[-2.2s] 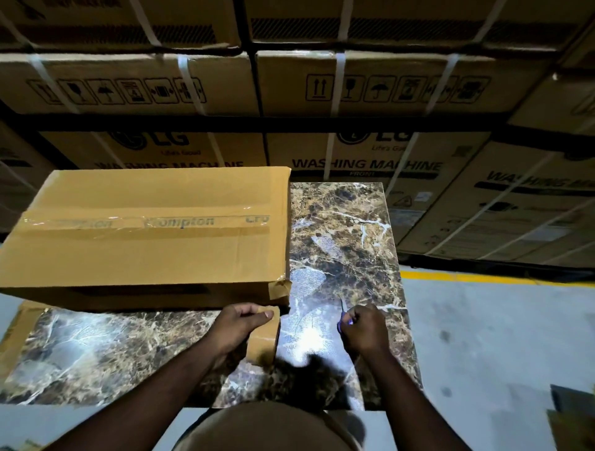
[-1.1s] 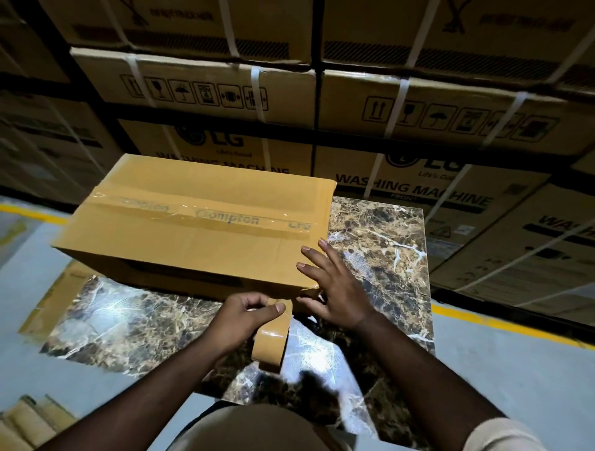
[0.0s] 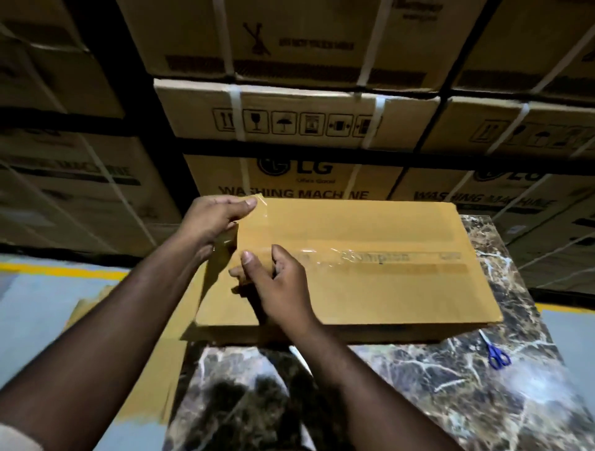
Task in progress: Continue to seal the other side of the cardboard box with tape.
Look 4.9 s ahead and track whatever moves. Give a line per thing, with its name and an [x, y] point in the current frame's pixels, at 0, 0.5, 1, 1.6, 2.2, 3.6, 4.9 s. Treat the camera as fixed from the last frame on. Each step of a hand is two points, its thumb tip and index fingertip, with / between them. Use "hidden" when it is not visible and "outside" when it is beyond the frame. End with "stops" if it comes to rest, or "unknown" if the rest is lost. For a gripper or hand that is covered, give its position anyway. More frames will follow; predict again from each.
brown packing tape roll: [256, 267] [208, 261] [215, 264] [216, 256] [201, 360] [216, 355] [218, 360]
left hand: [256, 204]/[253, 209] [223, 187]/[221, 190] [237, 207]/[232, 217] [230, 197]/[239, 204] [231, 195]/[238, 199] [225, 248]/[215, 225] [208, 297]/[232, 280]
right hand: [243, 255]/[243, 256] [202, 244]/[213, 261] [214, 247]/[217, 261] [211, 238]/[212, 270] [180, 327]/[179, 340] [213, 334]/[202, 340] [208, 341]/[206, 348]

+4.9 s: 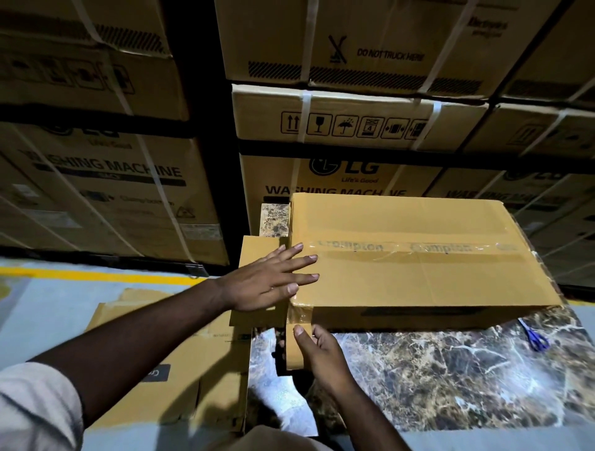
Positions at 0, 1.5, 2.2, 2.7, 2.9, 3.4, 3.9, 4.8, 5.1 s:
brown packing tape roll: [297, 347] [297, 348] [297, 348] [297, 348] [297, 348] [297, 348] [297, 348] [296, 363] [287, 372]
blue-handled scissors: [534, 336] [534, 336] [534, 336] [530, 333] [531, 332] [559, 324] [503, 303] [338, 343] [312, 341]
left hand: [297, 286]/[315, 270] [299, 297]/[317, 266] [484, 288]/[469, 256] [507, 280]/[502, 258] [507, 281]/[500, 260] [509, 281]/[501, 260] [524, 289]/[522, 297] [299, 330]/[296, 341] [292, 335]/[293, 341]
right hand: [295, 327]/[290, 335] [310, 312]/[314, 280] [518, 317]/[510, 297] [536, 347]/[542, 352] [538, 349]/[545, 355] [556, 340]/[563, 339] [497, 315]/[498, 312] [340, 351]/[352, 356] [315, 350]/[324, 360]

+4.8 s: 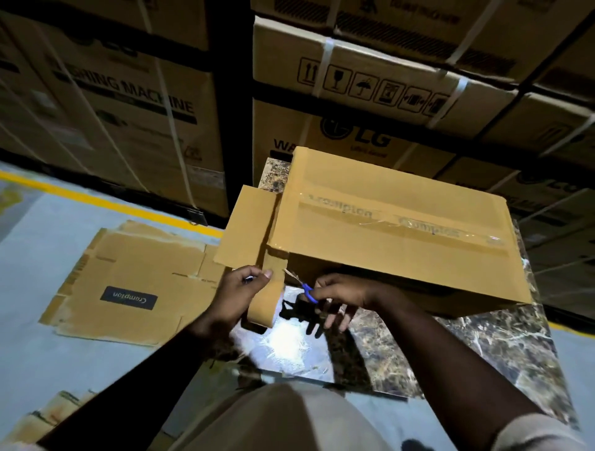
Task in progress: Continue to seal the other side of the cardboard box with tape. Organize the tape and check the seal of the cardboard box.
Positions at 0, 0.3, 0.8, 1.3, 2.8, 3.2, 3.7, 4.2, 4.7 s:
brown packing tape roll: [264, 302] [254, 308] [251, 313] [310, 328] [524, 343] [510, 335] [512, 335] [534, 343] [528, 329]
blue-handled scissors: [305, 289] [282, 282] [287, 297] [386, 339] [489, 343] stops
left hand: [271, 270]/[268, 282] [265, 274]/[264, 281] [268, 285]/[264, 292] [332, 311]/[325, 311] [523, 318]/[521, 320] [517, 313]/[503, 309] [519, 309]/[499, 294] [559, 310]/[558, 312] [540, 266]/[542, 262]
right hand: [305, 297]/[316, 303] [282, 289]/[288, 301] [292, 307]/[301, 311] [389, 352]/[395, 352] [565, 341]/[553, 359] [549, 330]/[543, 352] [550, 334]/[556, 364] [565, 342]/[556, 347] [558, 274]/[547, 268]

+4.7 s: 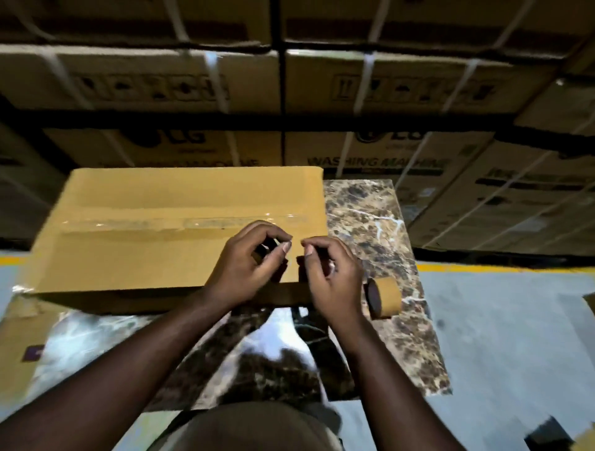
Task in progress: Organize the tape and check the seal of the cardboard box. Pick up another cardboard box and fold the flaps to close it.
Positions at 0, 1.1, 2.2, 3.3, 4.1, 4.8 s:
Crompton cardboard box: [186, 237] [186, 237] [186, 237] [186, 237] [204, 236] [116, 176]
left hand: [285, 243]/[288, 238] [58, 309]/[48, 237] [48, 302]/[46, 266] [84, 237]/[75, 195] [108, 170]/[90, 167] outside
right hand: [314, 246]/[307, 242] [84, 264]/[79, 244] [83, 263]/[80, 245] [123, 237]/[144, 208] [290, 160]/[324, 161] [313, 207]/[329, 191]

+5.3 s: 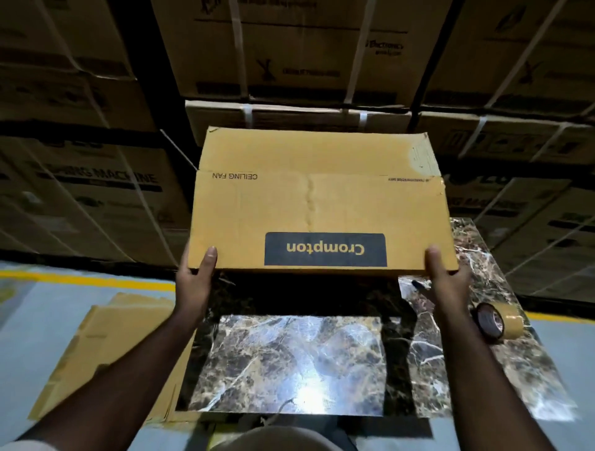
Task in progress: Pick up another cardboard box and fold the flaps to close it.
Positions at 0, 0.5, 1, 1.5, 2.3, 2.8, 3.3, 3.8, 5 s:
Crompton cardboard box: [321, 205] [311, 243] [314, 245] [326, 243] [333, 230] [329, 231] [328, 233] [335, 234] [349, 253]
left hand: [215, 248]/[203, 239] [193, 235]/[207, 245] [204, 201]/[203, 190] [225, 222]/[226, 190] [286, 230]/[272, 188] [289, 210]/[280, 177] [271, 188]/[262, 142] [280, 166]/[274, 138] [333, 229]/[307, 215]
right hand: [439, 245]/[446, 257] [406, 256]/[451, 241] [308, 245]/[321, 224] [315, 243]/[297, 193] [338, 161]/[355, 126] [383, 236]/[397, 232] [334, 277]/[317, 254] [339, 224]/[345, 212] [392, 263]/[420, 265]

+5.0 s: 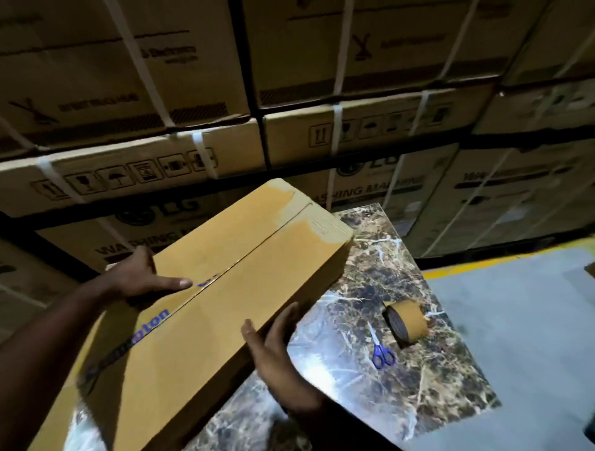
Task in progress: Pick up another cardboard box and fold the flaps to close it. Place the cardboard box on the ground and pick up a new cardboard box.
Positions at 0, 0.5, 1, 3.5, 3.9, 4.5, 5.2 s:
Crompton cardboard box: [209, 312] [224, 310] [380, 261] [428, 324] [436, 320] stops
right hand: [242, 323]/[297, 300] [267, 318]/[348, 272] [499, 291]/[583, 239] [452, 333]/[452, 325] [534, 311]/[522, 302] [491, 332]/[490, 330] [234, 385]/[225, 388]

